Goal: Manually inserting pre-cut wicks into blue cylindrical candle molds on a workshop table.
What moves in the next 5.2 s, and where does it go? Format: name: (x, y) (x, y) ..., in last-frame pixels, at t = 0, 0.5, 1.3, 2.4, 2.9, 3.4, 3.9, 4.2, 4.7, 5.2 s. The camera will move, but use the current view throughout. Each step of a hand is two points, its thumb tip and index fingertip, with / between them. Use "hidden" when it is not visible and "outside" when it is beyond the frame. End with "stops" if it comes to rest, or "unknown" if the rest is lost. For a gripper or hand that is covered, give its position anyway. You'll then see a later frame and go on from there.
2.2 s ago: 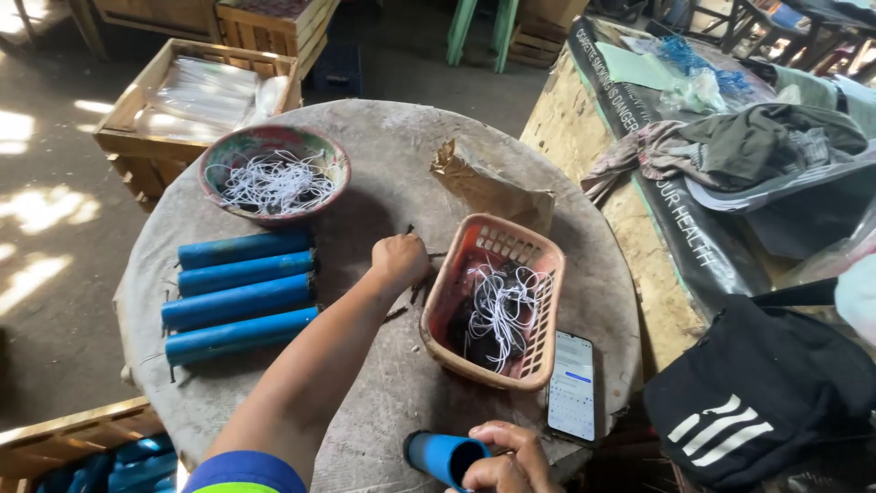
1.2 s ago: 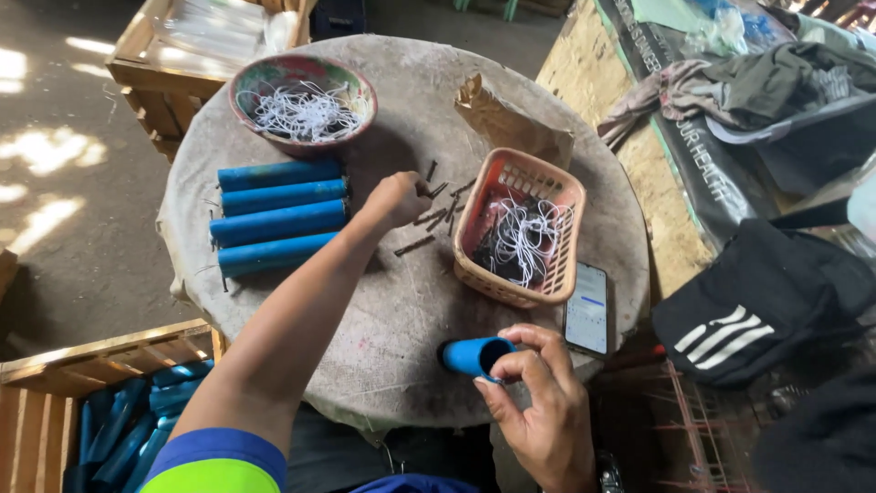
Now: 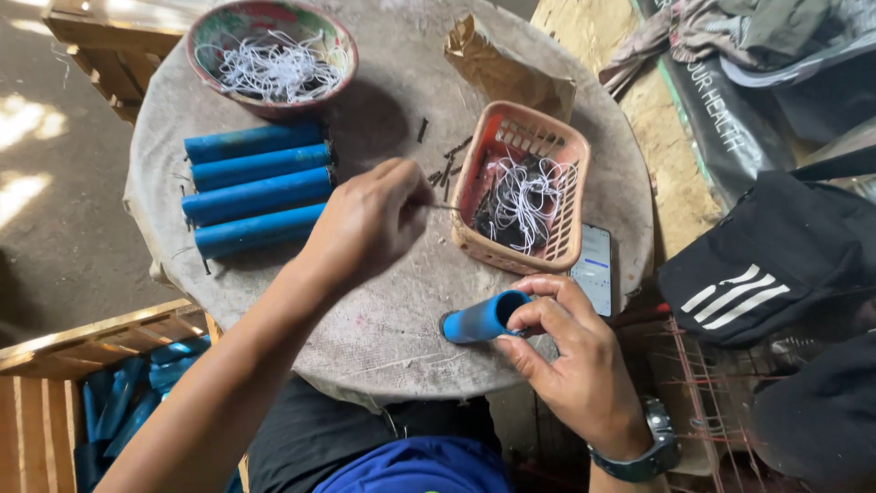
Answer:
blue cylindrical candle mold: (485, 319) (499, 317) hidden (498, 323) (479, 322) (485, 318) (470, 306) (470, 307) (468, 324) (472, 323)
thin dark wick-holding pin: (442, 207) hidden hidden hidden (405, 332) (388, 332) (375, 313) (378, 319) (373, 318) (372, 314)
left hand: (416, 212)/(422, 204) (462, 323)/(459, 323) (489, 336)/(478, 338) (463, 342)/(461, 330) (381, 331)/(378, 337) (367, 333)/(365, 339) (354, 312)/(352, 316) (360, 318)/(354, 323) (353, 321)/(351, 323) (353, 316)/(350, 320)
right hand: (503, 338)/(516, 330) (511, 336)/(509, 338) (513, 318)/(514, 311) (521, 318)/(517, 321) (527, 311)/(523, 319) (534, 297)/(532, 303) (523, 290)/(520, 288) (526, 285)/(521, 291) (519, 303)/(521, 301) (515, 296)/(515, 290)

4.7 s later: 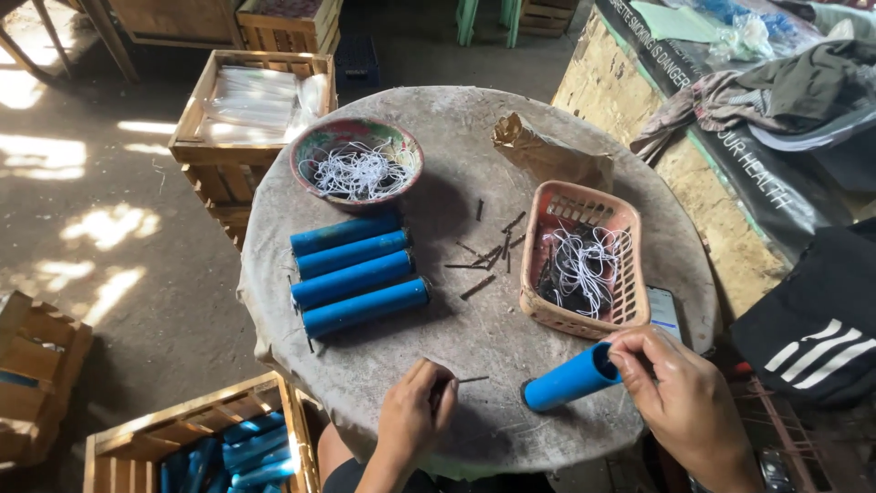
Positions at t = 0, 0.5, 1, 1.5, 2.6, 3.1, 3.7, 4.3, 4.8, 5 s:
blue cylindrical candle mold: (571, 379) (574, 378) (584, 380) (571, 372) (584, 370) (598, 372) (628, 372) (645, 373) (652, 387) (655, 390)
thin dark wick-holding pin: (471, 379) (469, 375) (469, 373) (469, 369) (242, 410) (592, 377) hidden hidden hidden hidden
left hand: (454, 382)/(451, 384) (453, 378)/(449, 382) (452, 375)/(447, 380) (452, 372)/(449, 379) (241, 422)/(254, 426) (574, 385)/(574, 377) (627, 382)/(616, 374) (629, 362)/(623, 364) (642, 358)/(630, 366) (644, 361)/(632, 370)
right hand: (617, 357)/(618, 355) (613, 351)/(610, 345) (615, 362)/(616, 356) (595, 346)/(602, 344) (602, 349)/(610, 347) (624, 361)/(622, 363) (636, 366)/(629, 364) (654, 364)/(647, 359) (662, 375)/(649, 372) (662, 378)/(651, 375)

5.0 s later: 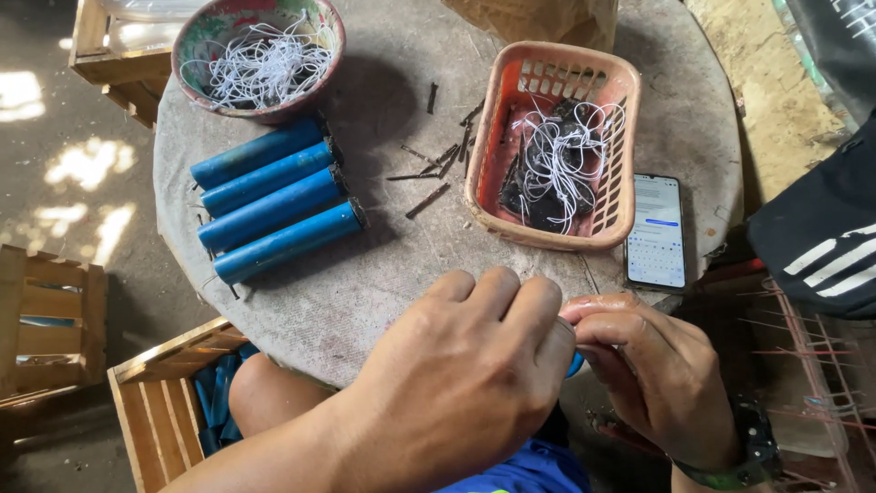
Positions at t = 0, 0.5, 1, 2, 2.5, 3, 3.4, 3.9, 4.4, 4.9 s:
blue cylindrical candle mold: (575, 363) (574, 365) (575, 367) (536, 349) (516, 329) (519, 331) (518, 333) (537, 349) (542, 361) (528, 360)
left hand: (544, 338)/(533, 348) (550, 344)/(536, 349) (552, 332)/(542, 341) (519, 327)/(488, 340) (502, 296)/(473, 317) (502, 295)/(481, 313) (502, 298)/(485, 311) (518, 316)/(497, 336) (523, 324)/(496, 345) (513, 339)/(478, 362)
right hand: (583, 349)/(578, 338) (585, 347)/(575, 337) (589, 345)/(579, 335) (553, 332)/(550, 333) (528, 322)/(531, 323) (595, 320)/(583, 292) (537, 355)/(525, 344) (556, 373)/(552, 374) (553, 357)/(562, 368) (535, 354)/(529, 342)

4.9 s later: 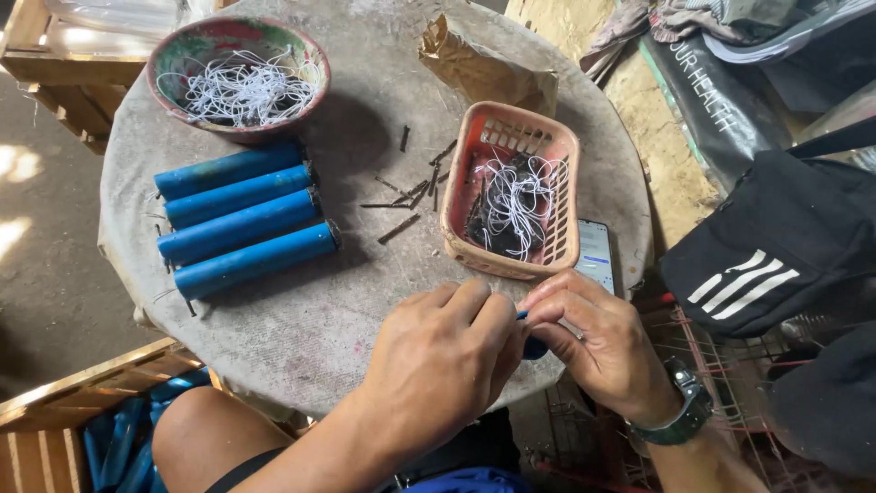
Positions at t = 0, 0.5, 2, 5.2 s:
blue cylindrical candle mold: (531, 338) (533, 336) (553, 342) (467, 312)
left hand: (520, 320)/(490, 340) (525, 322)/(490, 336) (543, 325)/(517, 338) unknown
right hand: (539, 331)/(525, 329) (546, 326)/(529, 328) (560, 332)/(542, 331) (516, 294)/(506, 295)

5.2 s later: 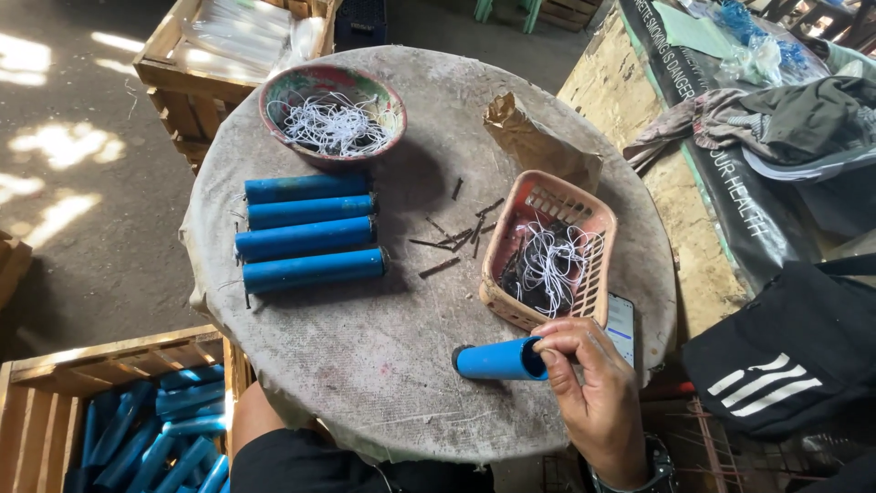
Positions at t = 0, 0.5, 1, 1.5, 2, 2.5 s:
blue cylindrical candle mold: (502, 360) (509, 371) (505, 372) (498, 347) (466, 324) (442, 329)
thin dark wick-holding pin: hidden (85, 375) (376, 339) (243, 353) (355, 338) (367, 342)
right hand: (550, 352)/(538, 352) (555, 359)/(543, 357) (563, 358)/(550, 356) (548, 327)/(536, 330) (542, 338)/(531, 338) (510, 362)/(509, 355)

